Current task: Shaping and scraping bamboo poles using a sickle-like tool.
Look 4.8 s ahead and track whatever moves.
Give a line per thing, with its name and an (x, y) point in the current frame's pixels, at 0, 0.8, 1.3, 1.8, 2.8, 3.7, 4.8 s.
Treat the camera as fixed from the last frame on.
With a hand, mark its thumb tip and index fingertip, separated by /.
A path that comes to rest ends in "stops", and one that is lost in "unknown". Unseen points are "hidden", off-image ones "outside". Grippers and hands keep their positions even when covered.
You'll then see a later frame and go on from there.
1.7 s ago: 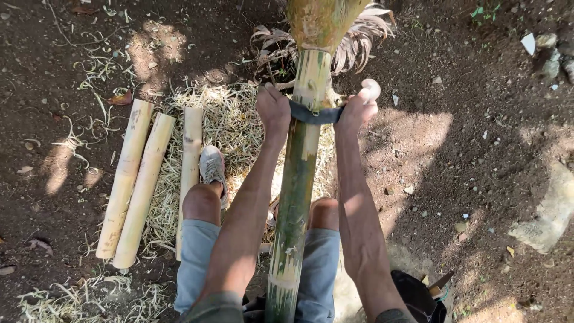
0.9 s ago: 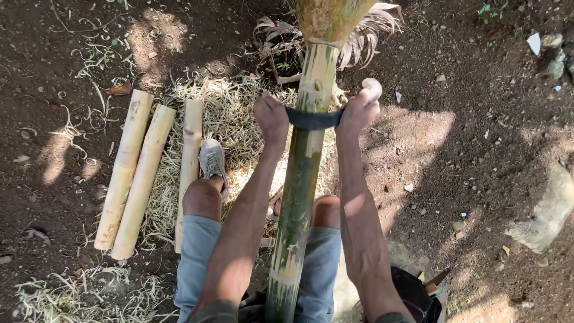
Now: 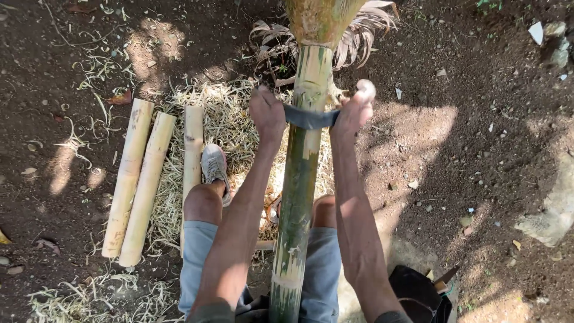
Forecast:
curved sickle: (312, 119) (309, 125) (316, 102) (316, 105) (297, 147) (297, 106) (293, 107)
left hand: (264, 87)/(275, 95) (262, 92)/(273, 102) (269, 75)/(278, 85) (268, 75)/(279, 86) (248, 129)/(259, 141) (252, 85)/(259, 92) (246, 86)/(257, 94)
right hand: (359, 95)/(363, 97) (358, 96)/(353, 98) (366, 72)/(360, 80) (366, 73)/(360, 81) (344, 105)/(340, 108) (348, 72)/(343, 74) (346, 67)/(341, 70)

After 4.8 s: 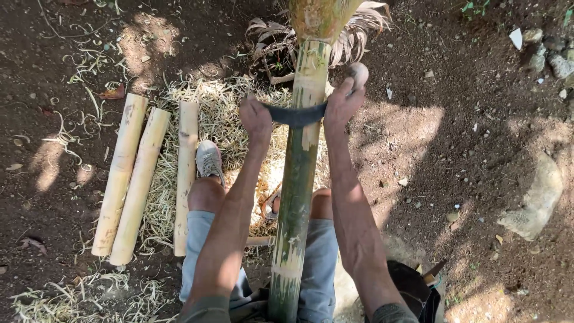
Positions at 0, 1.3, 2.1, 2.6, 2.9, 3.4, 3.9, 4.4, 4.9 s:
curved sickle: (299, 117) (304, 179) (310, 149) (314, 128) (311, 151) (315, 126) (307, 145) (310, 138) (300, 168)
green partly scraped bamboo pole: (298, 181) (305, 203) (299, 187) stops
left hand: (253, 96)/(264, 104) (316, 241)/(298, 217) (274, 115)/(281, 126) (282, 101)/(284, 103) (276, 119)/(284, 126) (282, 96)/(287, 102) (270, 118)/(277, 128) (271, 109)/(279, 115) (254, 135)/(261, 144)
right hand: (351, 79)/(345, 82) (345, 157)/(342, 157) (349, 129)/(342, 130) (343, 111)/(344, 111) (348, 127)/(344, 124) (345, 109)/(349, 107) (348, 118)/(343, 117) (350, 111)/(346, 110) (346, 140)/(345, 137)

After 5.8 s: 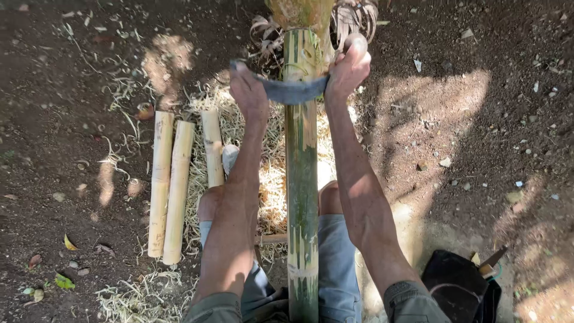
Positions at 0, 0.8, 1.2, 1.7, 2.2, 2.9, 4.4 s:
curved sickle: (295, 92) (297, 96) (297, 140) (299, 101) (299, 105) (289, 117) (299, 82)
left hand: (241, 68)/(253, 72) (240, 72)/(253, 79) (241, 111)/(254, 119) (244, 70)/(255, 78) (243, 78)/(255, 83) (234, 96)/(245, 102) (241, 48)/(254, 56)
right hand: (351, 50)/(351, 47) (345, 59)/(353, 58) (343, 100)/(340, 99) (345, 69)/(345, 69) (342, 67)/(338, 72) (340, 70)/(333, 74) (346, 49)/(343, 48)

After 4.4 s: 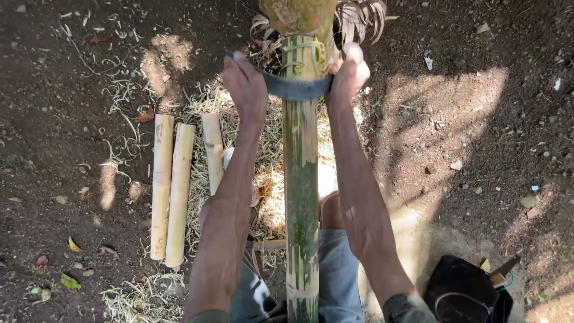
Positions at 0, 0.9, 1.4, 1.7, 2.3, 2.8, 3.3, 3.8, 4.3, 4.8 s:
curved sickle: (299, 89) (296, 80) (294, 83) (294, 103) (326, 180) (338, 203) (309, 212) (320, 209) (319, 179) (316, 124)
green partly scraped bamboo pole: (301, 183) (301, 183) (301, 183) (301, 183) (310, 203) (314, 216) (311, 190) (311, 195) stops
left hand: (237, 56)/(251, 64) (236, 45)/(249, 59) (233, 56)/(245, 66) (239, 73)/(251, 81) (323, 282)/(307, 256) (319, 308)/(313, 275) (310, 287)/(308, 261) (296, 264)/(281, 247) (297, 187)/(295, 179) (300, 125)/(297, 117)
right hand: (347, 53)/(344, 51) (350, 42)/(346, 44) (345, 48)/(354, 38) (344, 75)/(344, 71) (363, 194)/(362, 198) (362, 218)/(361, 215) (362, 206)/(355, 208) (372, 187)/(365, 190) (378, 159)/(369, 159) (340, 128)/(350, 128)

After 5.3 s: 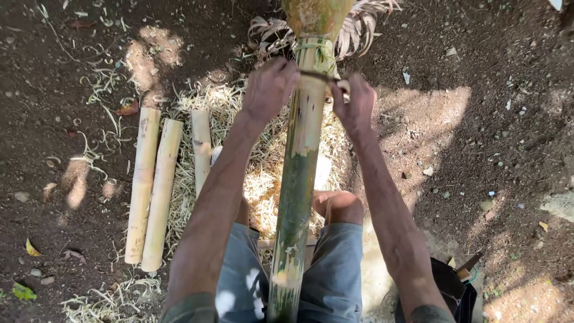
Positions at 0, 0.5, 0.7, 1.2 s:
curved sickle: (315, 75) (319, 63) (318, 87) (325, 79)
left hand: (296, 70)/(293, 64) (294, 61)/(294, 57) (292, 78)/(294, 74) (300, 72)/(306, 67)

